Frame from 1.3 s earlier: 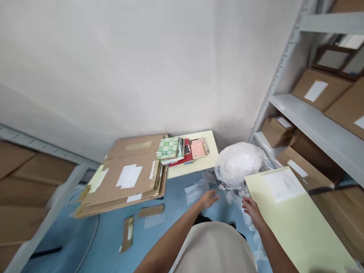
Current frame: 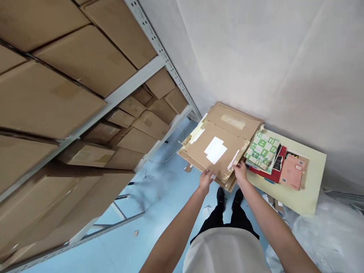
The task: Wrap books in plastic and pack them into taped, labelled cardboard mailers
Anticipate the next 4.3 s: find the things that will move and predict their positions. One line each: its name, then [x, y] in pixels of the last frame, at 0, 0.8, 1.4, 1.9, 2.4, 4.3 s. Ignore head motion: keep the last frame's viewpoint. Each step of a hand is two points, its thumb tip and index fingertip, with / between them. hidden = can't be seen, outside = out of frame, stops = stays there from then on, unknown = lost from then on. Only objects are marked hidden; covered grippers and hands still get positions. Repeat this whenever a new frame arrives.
flattened cardboard box with white labels: [221, 141] [189, 162] [184, 183] outside hidden hidden
left hand: [213, 169]/[212, 169] [158, 164]/[157, 164] [146, 161]/[154, 153] [289, 269]/[279, 231] unknown
right hand: [231, 164]/[233, 160] [205, 189]/[210, 186] [247, 210]/[267, 196] outside unknown

